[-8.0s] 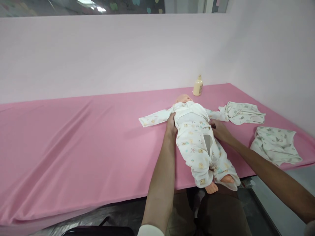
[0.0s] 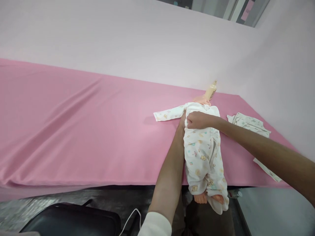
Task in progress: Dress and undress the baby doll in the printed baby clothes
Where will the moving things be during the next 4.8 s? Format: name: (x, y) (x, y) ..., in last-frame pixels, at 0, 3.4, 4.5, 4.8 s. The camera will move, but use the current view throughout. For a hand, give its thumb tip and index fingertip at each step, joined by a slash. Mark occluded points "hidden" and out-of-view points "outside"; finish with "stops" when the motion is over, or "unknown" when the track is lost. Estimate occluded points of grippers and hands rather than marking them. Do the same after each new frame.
baby doll: (202, 132) (214, 132) stops
bear-print baby pants: (204, 156) (220, 158) (217, 156) (210, 162)
left hand: (188, 109)/(191, 111) (218, 126)/(218, 124) (212, 115)/(210, 110) (190, 116)/(184, 114)
right hand: (192, 126)/(196, 124) (217, 115)/(214, 115) unknown

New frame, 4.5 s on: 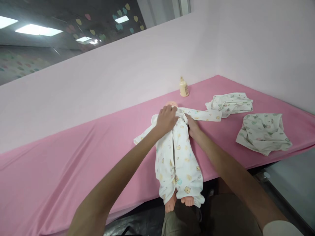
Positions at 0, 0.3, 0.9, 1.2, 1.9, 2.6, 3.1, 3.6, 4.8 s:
bear-print baby top: (175, 115) (173, 116) (174, 122) (172, 122) (171, 124) (168, 127) (174, 131) stops
bear-print baby pants: (177, 161) (175, 168) stops
left hand: (175, 117)/(175, 112) (157, 128)/(154, 127) (147, 137)/(151, 135) (154, 141)/(158, 138) (165, 141)/(167, 145) (163, 145)/(166, 145) (163, 116)/(167, 116) (167, 117)/(170, 115) (166, 116)/(167, 118)

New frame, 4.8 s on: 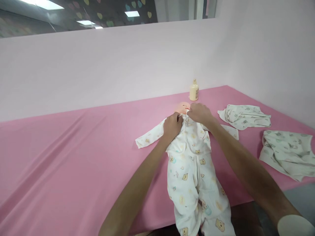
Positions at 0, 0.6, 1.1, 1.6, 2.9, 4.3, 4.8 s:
left hand: (180, 117)/(181, 121) (178, 118)/(180, 121) (182, 121)/(182, 119) (183, 122)/(184, 125) (178, 121)/(179, 123) (182, 129)/(181, 130) (181, 127)/(174, 126)
right hand: (191, 113)/(191, 114) (184, 122)/(182, 122) (186, 119)/(186, 119) (187, 120)/(185, 121) (186, 119)/(190, 122) (188, 124)/(192, 128) (190, 127)/(193, 127)

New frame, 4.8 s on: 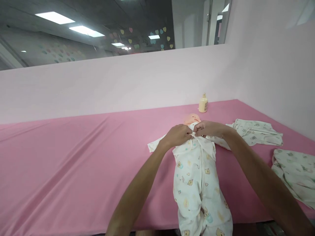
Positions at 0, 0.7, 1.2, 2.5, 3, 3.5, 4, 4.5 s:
baby doll: (196, 155) (196, 155) (196, 155) (196, 155) (196, 155) (196, 155) (197, 152) (201, 148)
bear-print baby top: (195, 142) (195, 144) (195, 143) (196, 139) (207, 136) (180, 139) (175, 142) (182, 144)
left hand: (189, 136)/(183, 135) (188, 138)/(186, 145) (188, 136)/(185, 141) (183, 130)/(176, 133) (174, 133)/(172, 128) (168, 124)/(167, 128) (164, 131)/(163, 132) (161, 134)/(162, 135)
right hand: (197, 136)/(200, 137) (196, 139)/(202, 135) (196, 136)/(196, 138) (202, 131)/(206, 128) (240, 133)/(241, 133) (185, 131)/(184, 129) (179, 142)/(175, 134) (184, 132)/(182, 122)

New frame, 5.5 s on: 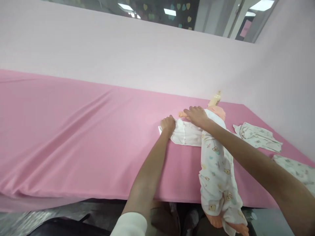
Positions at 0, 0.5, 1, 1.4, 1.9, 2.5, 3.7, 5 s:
baby doll: (217, 141) (212, 144) (211, 143) (211, 143) (210, 143) (207, 143) (208, 144) (216, 148)
bear-print baby top: (192, 134) (189, 138) (188, 134) (220, 136) (230, 138) (228, 142) (232, 145) (250, 146)
left hand: (171, 120)/(171, 120) (173, 123)/(170, 120) (169, 112)/(168, 114) (229, 120)/(226, 122) (224, 135)/(223, 129) (234, 137)/(233, 137) (243, 141)/(236, 136) (210, 136)/(201, 133)
right hand: (186, 117)/(186, 113) (175, 125)/(174, 121) (239, 128)/(236, 127) (248, 144)/(247, 147) (278, 139)/(274, 139) (244, 137)/(245, 143) (250, 143)/(249, 146) (220, 138)/(220, 133)

